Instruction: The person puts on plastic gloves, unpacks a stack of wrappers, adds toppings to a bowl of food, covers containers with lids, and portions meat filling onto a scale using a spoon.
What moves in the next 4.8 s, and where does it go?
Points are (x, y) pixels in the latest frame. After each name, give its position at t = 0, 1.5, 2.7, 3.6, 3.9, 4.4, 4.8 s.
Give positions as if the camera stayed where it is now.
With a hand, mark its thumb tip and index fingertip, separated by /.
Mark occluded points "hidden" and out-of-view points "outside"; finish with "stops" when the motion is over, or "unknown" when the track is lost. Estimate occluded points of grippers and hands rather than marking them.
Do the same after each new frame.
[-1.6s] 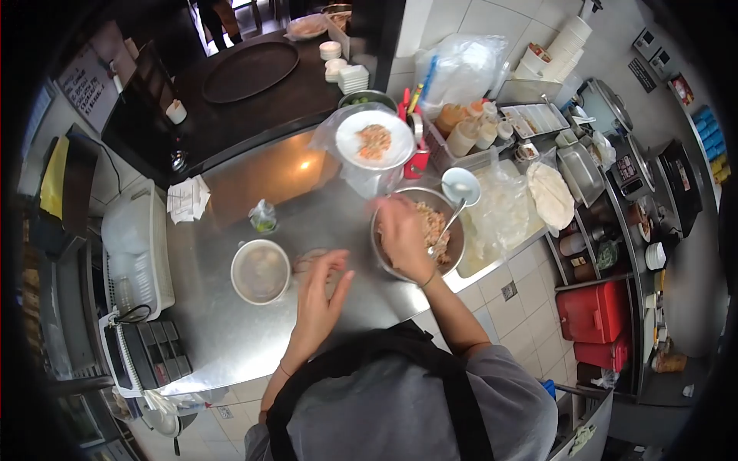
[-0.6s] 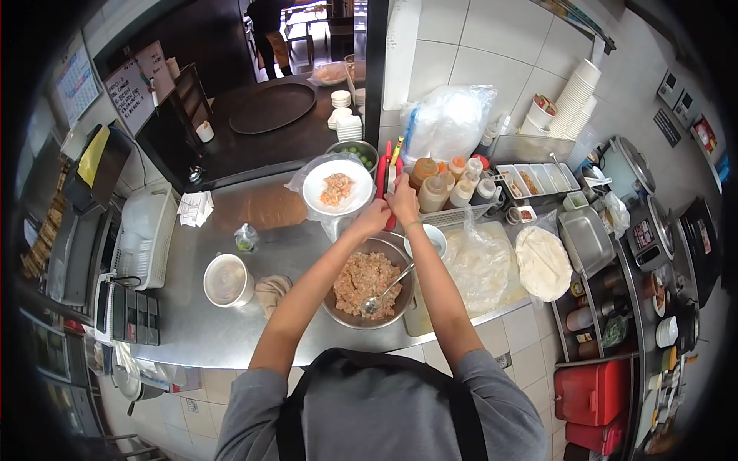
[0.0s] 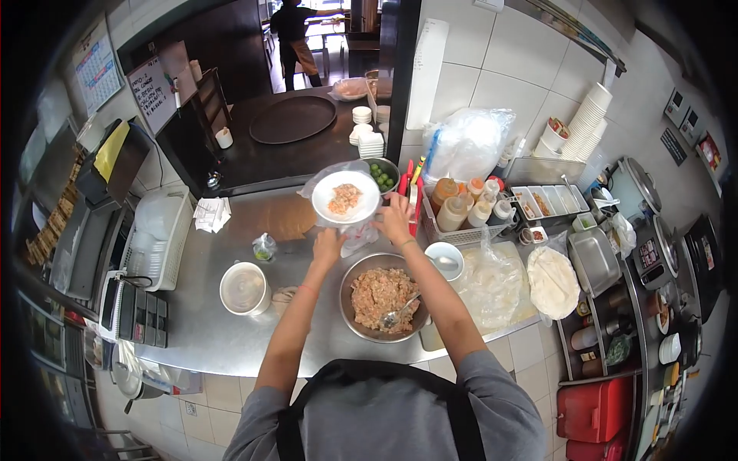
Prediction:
kitchen scale with white tray: (348, 210) (338, 199) stops
left hand: (347, 235)/(336, 234) (353, 269)/(357, 263) (398, 217)/(389, 211) (217, 292)/(198, 296) (215, 298)/(202, 301) (217, 282)/(215, 280) (191, 294)/(178, 274)
right hand: (373, 227)/(376, 214) (410, 253)/(405, 254) (410, 314)/(423, 305) (269, 282)/(268, 266) (271, 277)/(270, 259) (282, 287)/(282, 270) (280, 286)/(277, 270)

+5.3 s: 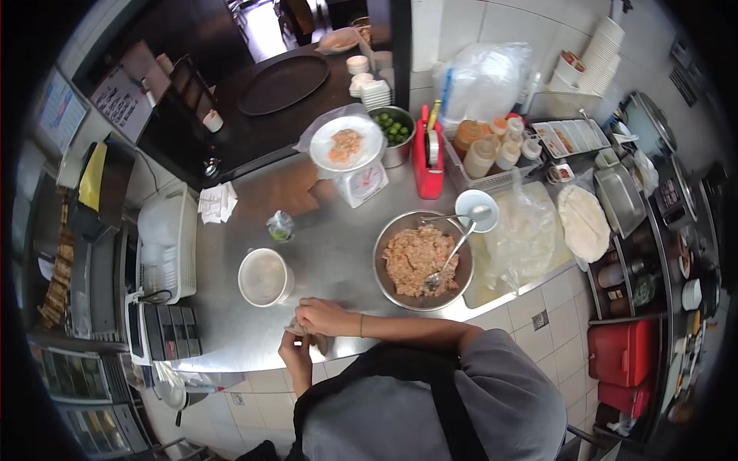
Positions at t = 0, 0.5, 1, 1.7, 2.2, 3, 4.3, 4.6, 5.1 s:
beige cloth: (309, 334) (337, 291) stops
strip of clear tape: hidden hidden hidden (441, 236) (344, 276) hidden hidden hidden hidden
left hand: (307, 334)/(302, 331) (392, 222)/(392, 215) (436, 173)/(436, 176) (429, 174)/(428, 174) (290, 206)/(291, 200) (249, 270)/(245, 266) (253, 294)/(232, 286) (284, 288)/(270, 275) (306, 290)/(299, 281)
right hand: (301, 322)/(305, 320) (436, 167)/(446, 158) (441, 267)/(453, 260) (443, 272)/(442, 266) (369, 307)/(362, 301) (288, 278)/(290, 282) (369, 154)/(375, 144) (338, 208)/(349, 196) (314, 285)/(308, 277)

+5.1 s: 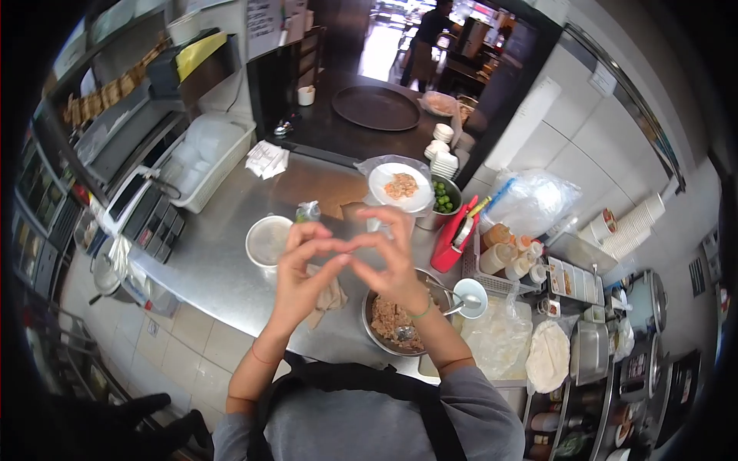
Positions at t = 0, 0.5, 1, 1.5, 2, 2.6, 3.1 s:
white soup container with clear lid: (270, 242) (270, 242) (270, 242) (278, 243) (289, 252) (312, 264) (312, 264)
yellow utility knife: (479, 206) (479, 206) (483, 200) (549, 212) (547, 307) (452, 187) (448, 183)
left hand: (342, 259)/(343, 249) (195, 318)/(192, 318) (174, 307)/(169, 303) (246, 244)/(245, 241) (258, 238)/(251, 229) (363, 164)/(359, 173) (367, 161)/(363, 172)
right hand: (349, 261)/(354, 249) (468, 207)/(477, 198) (473, 197)/(480, 190) (551, 210)/(580, 203) (560, 288)/(568, 275) (448, 194)/(445, 195) (439, 191)/(436, 194)

